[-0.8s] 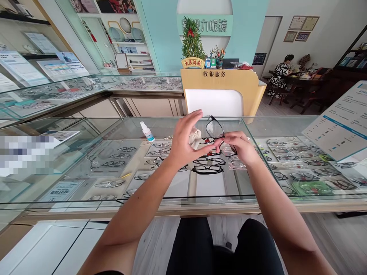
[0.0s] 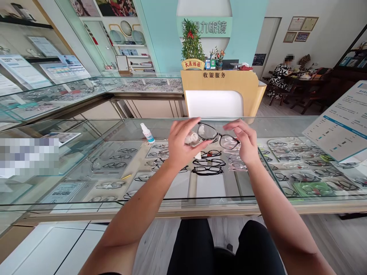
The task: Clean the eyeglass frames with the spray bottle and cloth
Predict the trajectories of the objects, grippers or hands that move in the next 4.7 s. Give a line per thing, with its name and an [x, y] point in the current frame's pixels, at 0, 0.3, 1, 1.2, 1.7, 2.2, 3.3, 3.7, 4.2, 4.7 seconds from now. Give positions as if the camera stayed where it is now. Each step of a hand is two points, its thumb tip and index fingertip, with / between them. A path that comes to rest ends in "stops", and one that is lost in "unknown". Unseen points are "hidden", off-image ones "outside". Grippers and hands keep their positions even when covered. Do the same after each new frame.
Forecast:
black eyeglasses with white tag: [218, 137] [205, 122] [214, 34] [213, 41] [213, 47] [215, 54] [218, 57] [215, 59] [219, 61] [225, 63]
cream cleaning cloth: [193, 141] [181, 137] [167, 76] [165, 76] [171, 80] [174, 84] [176, 85] [176, 84] [179, 90] [182, 94]
left hand: [212, 141]/[201, 120] [199, 130]/[179, 112] [202, 64]/outside [200, 72]/[154, 7] [200, 68]/[171, 28] [210, 71]/[168, 32] [208, 73]/[170, 38] [208, 75]/[172, 44] [211, 79]/[173, 44] [215, 80]/[179, 43]
right hand: [234, 127]/[225, 133] [233, 129]/[231, 118] [228, 66]/[265, 5] [231, 69]/[255, 26] [233, 70]/[253, 30] [235, 77]/[245, 44] [265, 54]/[259, 43] [260, 57]/[257, 47] [269, 50]/[262, 50] [280, 46]/[272, 39]

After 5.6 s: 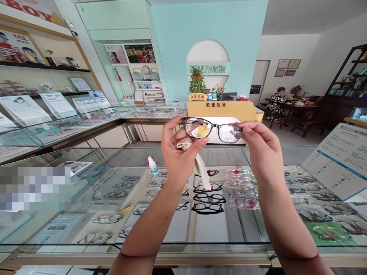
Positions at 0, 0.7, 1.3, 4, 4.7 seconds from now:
black eyeglasses with white tag: [214, 131] [213, 121] [195, 126] [208, 180] [208, 180]
black eyeglasses with red tag: [208, 173] [208, 173] [208, 173] [212, 142] [216, 136]
cream cleaning cloth: [194, 155] [196, 155] [190, 156] [200, 158] [206, 163]
left hand: [209, 139]/[186, 117] [200, 127]/[194, 131] [198, 125]/[193, 132] [211, 146]/[207, 145] [219, 138]/[212, 143]
right hand: [244, 127]/[237, 128] [235, 129]/[232, 126] [212, 145]/[209, 139] [225, 149]/[225, 151] [223, 143]/[230, 142]

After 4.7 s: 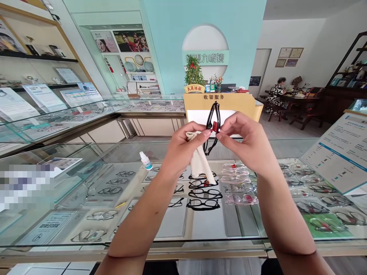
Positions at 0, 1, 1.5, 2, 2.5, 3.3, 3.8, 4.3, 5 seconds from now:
black eyeglasses with red tag: [212, 128] [210, 129] [206, 130] [210, 128] [210, 127] [184, 114] [205, 123] [217, 137] [220, 148]
cream cleaning cloth: [199, 159] [196, 156] [187, 158] [194, 158] [199, 156] [187, 148] [201, 164] [189, 179] [172, 176]
left hand: [213, 131]/[206, 136] [212, 129]/[208, 133] [208, 131]/[203, 136] [211, 130]/[208, 134] [211, 128]/[208, 131] [183, 112]/[184, 119] [208, 128]/[203, 133] [189, 156]/[195, 144] [167, 157]/[170, 156]
right hand: [218, 135]/[225, 135] [231, 128]/[229, 126] [245, 118]/[230, 113] [217, 126]/[221, 112] [228, 128]/[218, 116] [222, 134]/[223, 132] [202, 141]/[198, 125] [215, 147]/[213, 140] [218, 157]/[216, 150]

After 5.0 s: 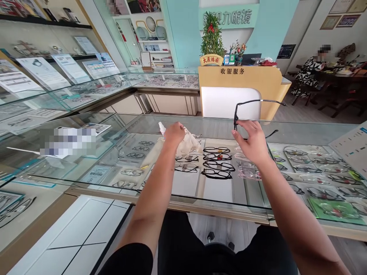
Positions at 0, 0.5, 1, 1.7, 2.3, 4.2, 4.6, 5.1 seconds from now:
black eyeglasses with red tag: [237, 122] [238, 122] [237, 122] [232, 125] [222, 132] [239, 121] [238, 122] [236, 123]
small white spray bottle: [163, 130] [163, 128] [162, 126] [203, 126] [211, 131] hidden [168, 129] [168, 129]
left hand: [181, 129]/[184, 129] [168, 125]/[156, 119] [172, 129]/[165, 123] [190, 109]/[204, 131] [210, 122]/[212, 132] unknown
right hand: [233, 131]/[232, 124] [234, 131]/[233, 125] [234, 130]/[232, 125] [230, 128]/[226, 130] [222, 134]/[218, 138] [242, 122]/[235, 125] [241, 123]/[235, 125] [240, 123]/[233, 127]

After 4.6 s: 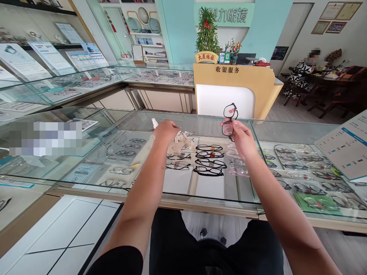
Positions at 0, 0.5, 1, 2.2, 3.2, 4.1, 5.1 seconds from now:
black eyeglasses with red tag: [229, 120] [228, 121] [227, 121] [210, 131] stops
cream cleaning cloth: [181, 143] [178, 143] [184, 133] [209, 126] [217, 130] [212, 135] [216, 128]
left hand: [180, 129]/[175, 129] [179, 133]/[174, 131] [172, 116]/[171, 114] [203, 123]/[193, 116] [210, 124]/[201, 122] [207, 124]/[204, 133] [211, 130]/[206, 130]
right hand: [233, 121]/[227, 123] [231, 121]/[225, 125] [230, 121]/[223, 126] [213, 130]/[205, 137] [212, 131]/[207, 139] [208, 136]/[204, 143] [211, 136]/[210, 148]

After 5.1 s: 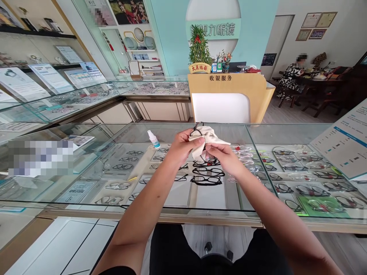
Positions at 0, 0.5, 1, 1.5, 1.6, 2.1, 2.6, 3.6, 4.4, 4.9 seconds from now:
black eyeglasses with red tag: [203, 141] [206, 143] [207, 138] [210, 139] [210, 139] [209, 141] [209, 144] [208, 146] [208, 146] [210, 144]
left hand: [206, 139]/[201, 139] [204, 134]/[202, 135] [210, 136]/[208, 138] [209, 136]/[211, 137] [209, 135]/[210, 138] [212, 140]/[206, 140] [203, 132]/[204, 140] [204, 132]/[205, 140] [206, 133]/[205, 141] [212, 141]/[206, 139]
right hand: [205, 146]/[207, 157] [206, 146]/[205, 156] [204, 148]/[216, 154] [205, 146]/[215, 154] [206, 146]/[213, 153] [209, 140]/[208, 152] [208, 142]/[208, 153] [207, 144]/[207, 154] [206, 144]/[206, 154] [211, 140]/[209, 151]

